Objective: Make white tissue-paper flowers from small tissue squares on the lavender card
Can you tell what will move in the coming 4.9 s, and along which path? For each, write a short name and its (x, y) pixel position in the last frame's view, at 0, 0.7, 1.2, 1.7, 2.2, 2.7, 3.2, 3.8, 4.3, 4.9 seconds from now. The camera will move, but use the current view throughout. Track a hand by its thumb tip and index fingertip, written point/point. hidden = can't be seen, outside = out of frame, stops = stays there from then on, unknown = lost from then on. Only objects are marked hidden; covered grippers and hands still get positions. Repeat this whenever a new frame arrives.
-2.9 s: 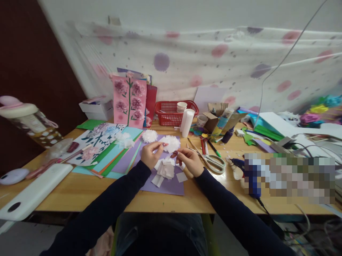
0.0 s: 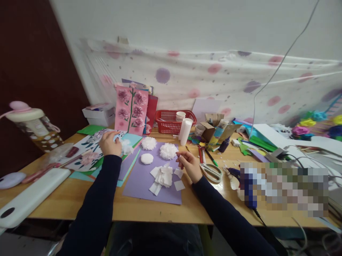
left hand: (120, 139)/(122, 134) (172, 168)/(172, 170) (181, 185)/(178, 183) (174, 164)/(170, 158) (170, 155)/(172, 157) (173, 161)/(170, 161) (173, 163)/(168, 164) (173, 164)/(171, 158) (172, 160)/(167, 158) (170, 157)/(164, 157)
right hand: (178, 154)/(176, 156) (179, 166)/(181, 168) (178, 163)/(183, 170) (177, 163)/(176, 166) (178, 163)/(175, 163) (177, 161)/(175, 161) unknown

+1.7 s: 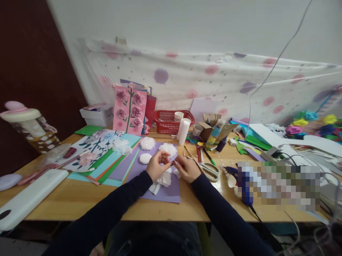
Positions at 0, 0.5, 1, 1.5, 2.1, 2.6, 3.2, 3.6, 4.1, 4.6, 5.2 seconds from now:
small white tissue square: (172, 159) (172, 157) (172, 159) (173, 160) (172, 158) (170, 160) (169, 158) (167, 155) (170, 159) (157, 149) (171, 160)
left hand: (173, 163)/(169, 157) (169, 154)/(171, 157) (172, 161)/(169, 161) (172, 162)/(167, 163) (172, 163)/(170, 158) (170, 159)/(166, 157) (169, 157)/(163, 156) (164, 153)/(160, 151) (169, 160)/(171, 159) (158, 150)/(159, 149) (168, 160)/(172, 159)

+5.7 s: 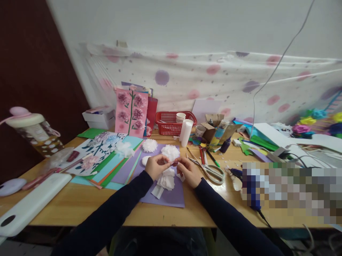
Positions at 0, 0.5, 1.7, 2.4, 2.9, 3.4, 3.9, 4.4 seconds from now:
small white tissue square: (174, 164) (174, 167) (171, 163) (173, 163) (172, 163) (172, 162) (171, 157) (130, 150)
left hand: (172, 163)/(169, 164) (174, 167)/(169, 168) (169, 160)/(173, 160) (171, 162)/(173, 161) (171, 162)/(173, 161) (169, 161)/(170, 159) (169, 156)/(167, 155) (130, 148)/(132, 146)
right hand: (175, 162)/(175, 164) (174, 164)/(175, 166) (176, 162)/(176, 163) (176, 162)/(176, 164) (176, 162)/(175, 163) (178, 163)/(177, 162) (179, 161)/(177, 160) (184, 161)/(186, 165)

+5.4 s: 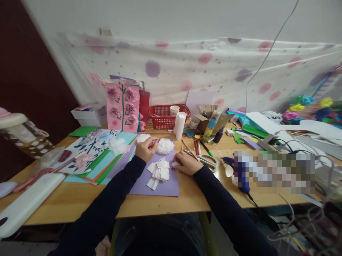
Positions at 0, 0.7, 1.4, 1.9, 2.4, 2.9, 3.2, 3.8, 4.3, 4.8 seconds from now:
small white tissue square: (175, 164) (174, 153) (171, 150) (172, 150) (170, 158) (169, 152) stops
left hand: (156, 142)/(158, 141) (177, 158)/(171, 154) (170, 153)/(167, 148) (170, 153)/(164, 153) (173, 163)/(166, 159) (170, 155)/(167, 152) (168, 154)/(169, 150) (168, 153)/(171, 151) (168, 151)/(170, 150) (168, 151)/(167, 149)
right hand: (175, 166)/(176, 164) (175, 150)/(175, 152) (171, 154)/(174, 150) (174, 151)/(177, 148) (169, 158)/(171, 159) (173, 152)/(172, 153) (171, 152)/(172, 153) stops

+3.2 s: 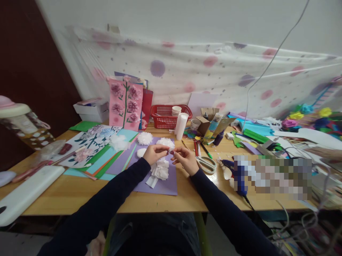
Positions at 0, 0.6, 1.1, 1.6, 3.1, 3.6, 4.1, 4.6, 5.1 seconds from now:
small white tissue square: (170, 151) (170, 151) (171, 150) (171, 151) (167, 146) (148, 144) (121, 131) (153, 148) (162, 150)
left hand: (169, 153)/(170, 150) (169, 152)/(172, 151) (169, 151)/(171, 149) (169, 150)/(168, 149) (167, 147)/(164, 143) (148, 144)/(144, 143) (120, 131)/(119, 131) (156, 152)/(152, 144) (160, 151)/(164, 150)
right hand: (172, 152)/(173, 153) (173, 152)/(173, 152) (173, 152)/(172, 151) (172, 154)/(173, 153) (175, 161)/(178, 160) (173, 148)/(175, 150) (128, 127)/(130, 131) (154, 149)/(155, 154) (165, 148)/(164, 154)

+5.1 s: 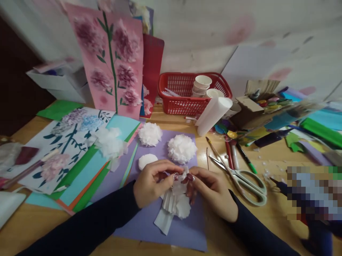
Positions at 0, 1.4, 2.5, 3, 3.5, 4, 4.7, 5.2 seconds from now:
small white tissue square: (183, 175) (178, 172) (184, 174) (184, 173) (178, 172) (182, 179) (154, 163) (117, 151)
left hand: (178, 177)/(185, 174) (169, 167)/(174, 166) (176, 180)/(189, 172) (180, 182)/(189, 173) (170, 163)/(173, 164) (178, 178)/(175, 174) (150, 165)/(147, 158) (125, 148)/(131, 138)
right hand: (190, 176)/(185, 183) (188, 177)/(183, 182) (189, 182)/(181, 179) (189, 181)/(183, 183) (188, 185)/(186, 190) (190, 182)/(189, 187) (198, 183)/(186, 182) unknown

